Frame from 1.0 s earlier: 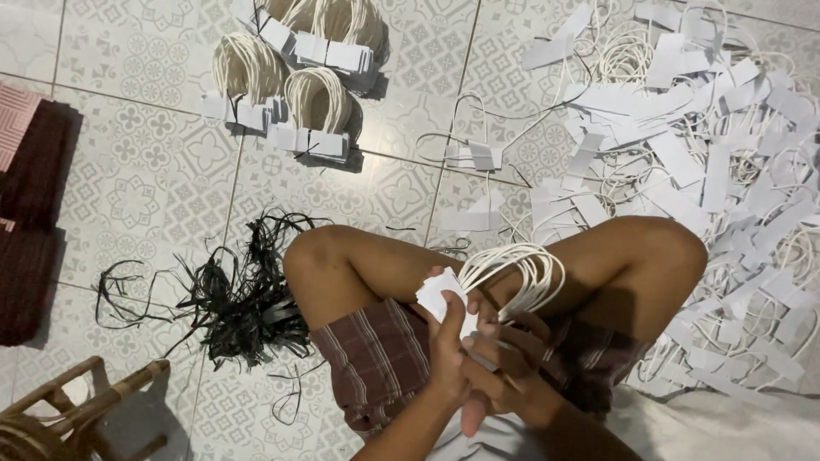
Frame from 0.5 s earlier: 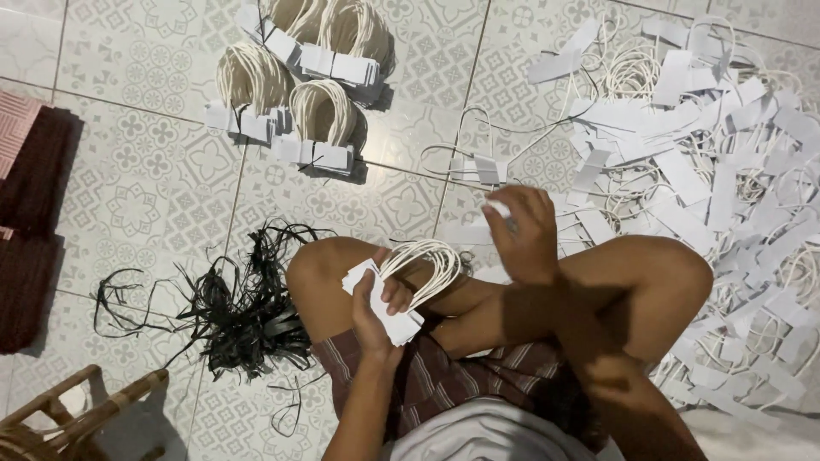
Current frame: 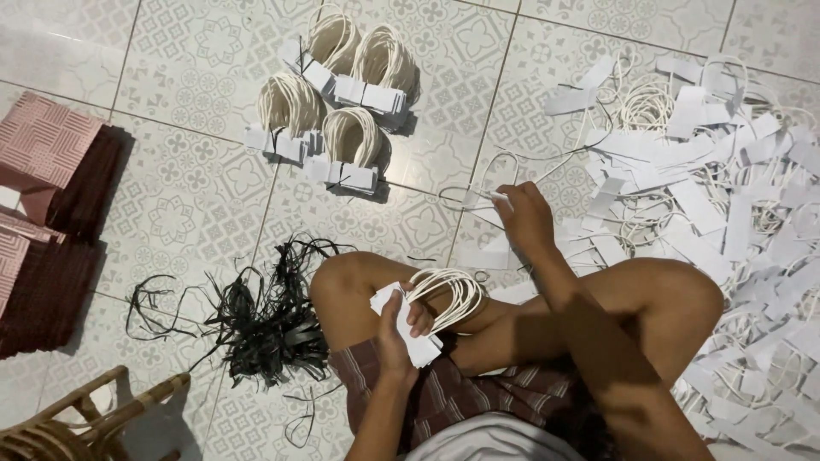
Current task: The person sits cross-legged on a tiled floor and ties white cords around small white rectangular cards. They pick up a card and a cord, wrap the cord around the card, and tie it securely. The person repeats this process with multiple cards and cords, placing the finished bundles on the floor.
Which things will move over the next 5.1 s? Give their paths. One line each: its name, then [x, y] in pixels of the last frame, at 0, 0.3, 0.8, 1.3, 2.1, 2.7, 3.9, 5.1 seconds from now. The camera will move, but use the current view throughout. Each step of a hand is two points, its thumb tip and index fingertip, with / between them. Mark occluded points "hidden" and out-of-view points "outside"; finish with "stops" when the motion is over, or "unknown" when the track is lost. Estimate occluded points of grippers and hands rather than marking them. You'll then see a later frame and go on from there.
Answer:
stack of white cards with cord loops: [420, 315] [438, 311] [483, 311] [477, 301] [471, 318] [509, 354] [495, 363] [404, 280]
white card with cord loop: [487, 197] [504, 254] [538, 337] [524, 337] [520, 359] [522, 428] hidden hidden
left hand: [398, 291]/[410, 290] [416, 283]/[431, 281] [503, 298]/[507, 291] [515, 337]/[485, 297] [502, 336]/[487, 324] [502, 385]/[526, 325] [502, 358]/[488, 306] [373, 253]/[392, 277]
right hand: [498, 198]/[499, 190] [522, 256]/[525, 240] [545, 338]/[582, 301] [539, 340]/[556, 311] [535, 368]/[553, 366] [545, 393]/[541, 376] [486, 417]/[456, 353] [507, 195]/[510, 196]

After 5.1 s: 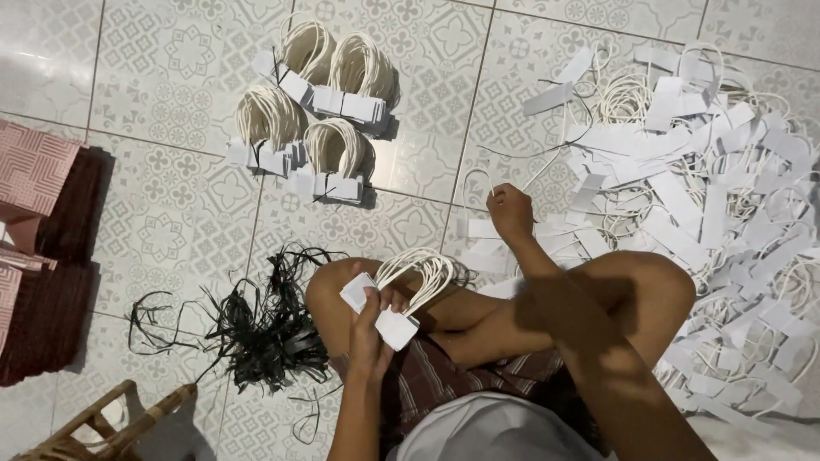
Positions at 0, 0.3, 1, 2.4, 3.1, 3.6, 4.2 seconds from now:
stack of white cards with cord loops: [391, 300] [393, 303] [468, 345] [576, 409] [662, 349] [620, 336] [618, 334]
white card with cord loop: [493, 205] [486, 232] [434, 332] hidden hidden hidden hidden
white card with cord loop: hidden hidden hidden hidden hidden [680, 279] [760, 288]
left hand: [359, 277]/[380, 298] [355, 291]/[382, 277] [455, 320]/[469, 330] [611, 416]/[595, 322] [669, 323]/[659, 274] [610, 306]/[618, 268] [610, 301]/[615, 263]
right hand: [491, 196]/[494, 195] [520, 208]/[524, 206] [500, 339]/[539, 295] [560, 381]/[560, 374] [732, 300]/[714, 290] [679, 270]/[687, 269] [787, 307]/[792, 301]

